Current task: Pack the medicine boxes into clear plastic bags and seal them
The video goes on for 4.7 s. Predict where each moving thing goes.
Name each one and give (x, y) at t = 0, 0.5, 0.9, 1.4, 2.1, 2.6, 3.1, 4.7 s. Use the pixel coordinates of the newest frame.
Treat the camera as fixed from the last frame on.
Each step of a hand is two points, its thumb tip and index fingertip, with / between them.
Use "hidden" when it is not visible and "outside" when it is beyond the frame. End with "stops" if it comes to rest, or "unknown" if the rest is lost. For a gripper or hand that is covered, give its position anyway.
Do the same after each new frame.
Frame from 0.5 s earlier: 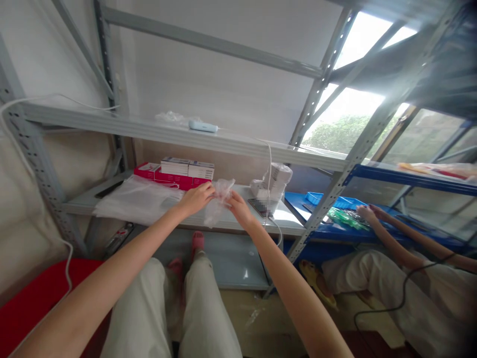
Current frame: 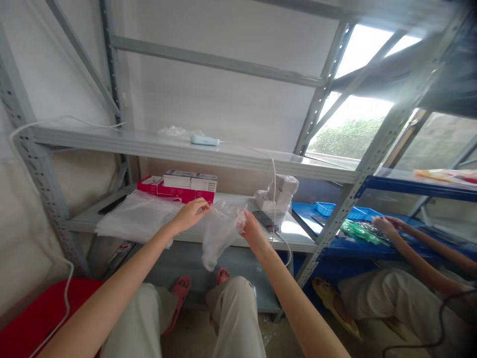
clear plastic bag: (221, 231) (216, 221) (204, 219) (202, 227) (212, 207) (211, 204) (210, 210) (202, 226)
left hand: (210, 209)/(211, 212) (200, 197)/(199, 201) (193, 194)/(192, 200) (196, 198)/(196, 203) (195, 194)/(195, 198) (210, 221)/(204, 220) (207, 218)/(201, 217) (179, 229)/(181, 232)
right hand: (244, 212)/(241, 210) (245, 206)/(243, 203) (240, 208)/(239, 207) (226, 224)/(222, 216) (236, 208)/(243, 206) (220, 215)/(219, 220) (225, 223)/(225, 223) (204, 206)/(204, 209)

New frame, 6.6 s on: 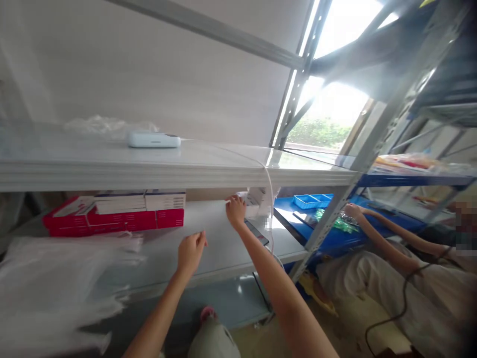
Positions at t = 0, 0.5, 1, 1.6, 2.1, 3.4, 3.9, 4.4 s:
clear plastic bag: hidden hidden hidden (200, 236) (199, 241) (200, 252) (200, 265) (206, 260)
stack of white and blue medicine boxes: (247, 205) (244, 206) (241, 206) (199, 240) stops
left hand: (204, 231)/(204, 247) (199, 223)/(201, 234) (198, 221)/(200, 225) (181, 227)/(178, 230) (176, 242)/(189, 241) (177, 228)/(181, 230) (175, 260)/(181, 248) (191, 238)/(189, 225)

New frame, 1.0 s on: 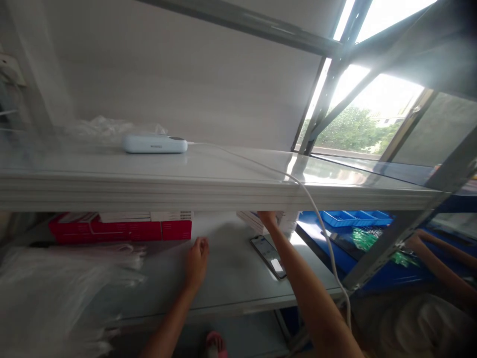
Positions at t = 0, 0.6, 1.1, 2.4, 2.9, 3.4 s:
clear plastic bag: hidden (206, 259) (205, 270) (206, 277) (206, 295) (213, 294)
stack of white and blue medicine boxes: (256, 220) (207, 294) (199, 316) (203, 271) (203, 277) (197, 288)
left hand: (205, 239)/(208, 243) (184, 248)/(181, 251) (177, 268)/(193, 267) (181, 246)/(185, 247) (176, 287)/(184, 271) (195, 264)/(194, 245)
right hand: (257, 201)/(256, 197) (225, 245)/(220, 245) (209, 269)/(197, 255) (231, 249)/(230, 258) (235, 294)/(230, 266) (206, 283)/(205, 238)

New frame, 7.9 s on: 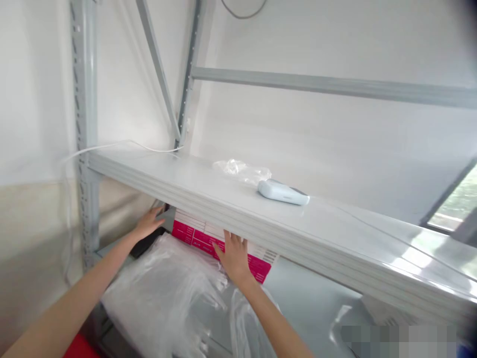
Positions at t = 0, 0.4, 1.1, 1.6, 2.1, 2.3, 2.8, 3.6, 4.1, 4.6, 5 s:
clear plastic bag: (250, 323) outside outside outside outside outside outside outside outside (282, 343) (283, 354)
left hand: (165, 220)/(165, 210) (153, 245)/(156, 235) outside/(303, 347) outside/(284, 355) outside outside (265, 350)/(257, 355) (227, 298)/(219, 298) (235, 277)/(234, 281) (255, 329)/(250, 335) (259, 333)/(256, 351)
right hand: (223, 254)/(223, 238) (250, 336)/(246, 320) outside outside outside outside outside/(323, 345) outside outside/(356, 347) (274, 351)/(275, 330) outside/(289, 344)

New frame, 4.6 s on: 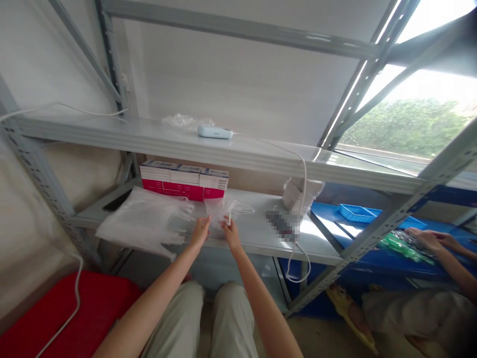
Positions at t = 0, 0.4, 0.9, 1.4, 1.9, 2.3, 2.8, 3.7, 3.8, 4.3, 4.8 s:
clear plastic bag: (222, 214) (223, 217) (225, 221) (225, 223) (224, 236) (224, 245) (223, 245) (198, 230) (192, 228) (148, 222) (148, 217)
right hand: (221, 222)/(224, 216) (231, 226)/(230, 218) (227, 225)/(223, 224) (249, 229)/(244, 227) (264, 249)/(261, 246) (269, 262)/(261, 249) (206, 224)/(208, 222) (191, 191)/(193, 197) (185, 189)/(187, 195) (142, 182)/(145, 185) (136, 185)/(141, 183)

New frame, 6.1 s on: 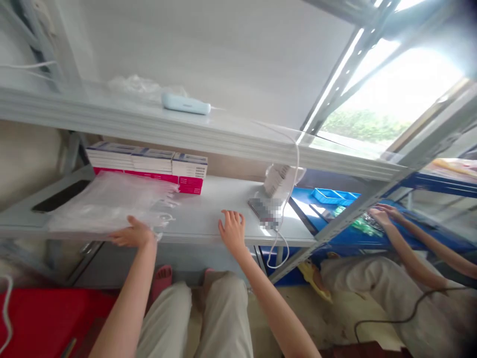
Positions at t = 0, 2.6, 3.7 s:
bagged stack of medicine boxes: (282, 180) (313, 199) (281, 182)
left hand: (133, 217)/(110, 233) (263, 159)/(262, 162) (197, 182)/(196, 188)
right hand: (221, 219)/(221, 212) (341, 185)/(332, 187) (224, 192)/(218, 193)

